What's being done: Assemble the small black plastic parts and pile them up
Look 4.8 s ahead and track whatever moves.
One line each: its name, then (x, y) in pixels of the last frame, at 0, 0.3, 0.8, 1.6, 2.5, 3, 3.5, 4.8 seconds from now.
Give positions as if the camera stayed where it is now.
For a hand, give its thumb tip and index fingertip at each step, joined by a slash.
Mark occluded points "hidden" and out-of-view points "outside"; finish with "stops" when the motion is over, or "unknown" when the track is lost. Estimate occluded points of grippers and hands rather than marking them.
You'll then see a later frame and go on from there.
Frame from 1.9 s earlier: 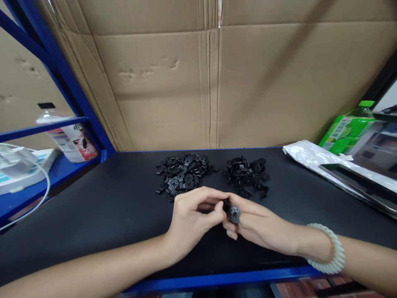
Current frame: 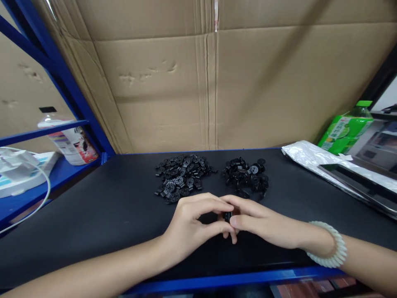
small black plastic part: hidden hidden hidden hidden hidden (226, 210) (230, 225) hidden
left hand: (235, 228)/(237, 211) (239, 235)/(240, 218) (235, 235)/(240, 221) (227, 230)/(225, 202) (224, 213)/(232, 206) (226, 215)/(237, 205) (232, 226)/(244, 225) (197, 186)/(193, 185)
right hand: (226, 220)/(221, 219) (232, 223)/(226, 230) (234, 229)/(225, 232) (250, 169)/(248, 154) (233, 196)/(236, 202) (228, 213)/(220, 210) (238, 222)/(227, 223) (248, 178)/(238, 170)

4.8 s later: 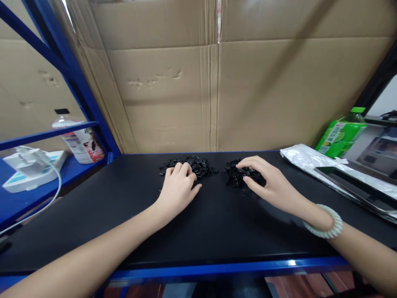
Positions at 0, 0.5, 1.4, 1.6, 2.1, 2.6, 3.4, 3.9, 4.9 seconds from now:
small black plastic part: hidden hidden (230, 202) (229, 204) (228, 209) (230, 216) hidden hidden hidden
left hand: (199, 184)/(195, 183) (199, 185)/(201, 183) (226, 203)/(231, 196) (230, 211)/(231, 198) (230, 215)/(236, 205) (225, 214)/(235, 210) (186, 172)/(183, 172) (207, 182)/(207, 170) (230, 215)/(236, 202)
right hand: (246, 177)/(237, 169) (243, 184)/(234, 179) (231, 205)/(228, 199) (230, 206)/(231, 200) (229, 215)/(219, 206) (229, 225)/(218, 213) (249, 176)/(240, 161) (237, 183)/(232, 176) (231, 215)/(219, 202)

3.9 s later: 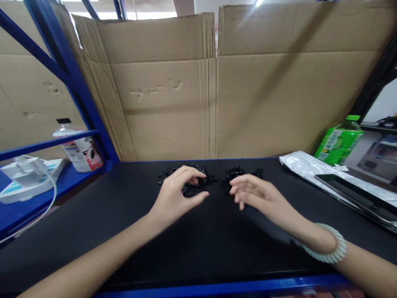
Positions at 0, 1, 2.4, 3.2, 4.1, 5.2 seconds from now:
small black plastic part: hidden (228, 219) (225, 205) hidden hidden hidden
small black plastic part: hidden hidden hidden hidden (223, 213) (229, 224)
left hand: (206, 192)/(206, 179) (230, 228)/(236, 214) (217, 202)/(217, 189) (182, 209)/(191, 207) (226, 218)/(224, 211) (232, 233)/(238, 216)
right hand: (237, 193)/(231, 185) (231, 228)/(218, 213) (236, 221)/(219, 200) (250, 181)/(235, 175) (222, 218)/(211, 210) (236, 239)/(219, 220)

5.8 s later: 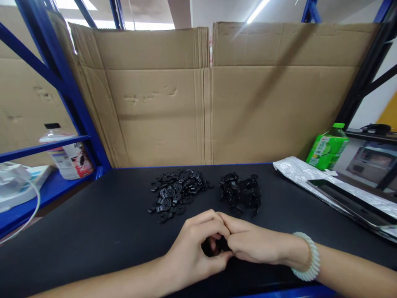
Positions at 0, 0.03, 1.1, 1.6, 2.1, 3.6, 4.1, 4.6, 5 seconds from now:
left hand: (228, 255)/(231, 252) (227, 255)/(230, 252) (212, 225)/(213, 220) (210, 232)/(215, 222) (214, 231)/(216, 221) (216, 238)/(222, 233) (176, 214)/(187, 213) (193, 212)/(201, 211) (218, 215)/(222, 207)
right hand: (234, 251)/(215, 238) (234, 251)/(215, 238) (243, 204)/(227, 190) (343, 181)/(334, 172) (367, 205)/(362, 185) unknown

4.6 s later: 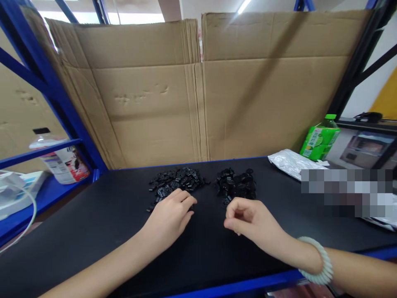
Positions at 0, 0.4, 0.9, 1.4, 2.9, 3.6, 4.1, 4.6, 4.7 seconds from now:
small black plastic part: hidden (214, 204) (217, 211) (218, 213) (220, 202) (224, 202) hidden hidden hidden
left hand: (190, 208)/(197, 207) (213, 210)/(217, 203) (217, 216)/(221, 210) (217, 219)/(224, 214) (206, 210)/(208, 205) (214, 232)/(207, 206) (204, 219)/(213, 220) (222, 231)/(225, 215) (223, 231)/(227, 219)
right hand: (221, 220)/(230, 223) (214, 212)/(207, 210) (219, 219)/(205, 209) (220, 224)/(207, 212) (228, 216)/(218, 202) (235, 196)/(223, 190) (228, 222)/(218, 223) (222, 231)/(209, 218) (224, 235)/(209, 220)

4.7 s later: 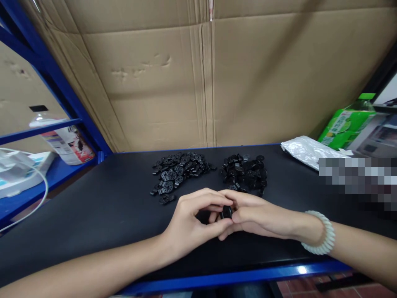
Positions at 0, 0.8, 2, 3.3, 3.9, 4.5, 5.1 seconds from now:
small black plastic part: (226, 213) (227, 204) (232, 188) hidden hidden hidden hidden
small black plastic part: hidden hidden hidden (227, 217) (228, 221) (231, 220) (233, 187)
left hand: (230, 220)/(236, 207) (216, 205)/(218, 204) (211, 205)/(213, 191) (233, 225)/(236, 214) (234, 231)/(240, 220) (224, 227)/(232, 228) (206, 193)/(210, 196)
right hand: (231, 224)/(216, 208) (235, 218)/(217, 198) (241, 189)/(229, 186) (231, 223)/(213, 209) (235, 232)/(220, 221) (238, 232)/(225, 225) (242, 178)/(230, 162)

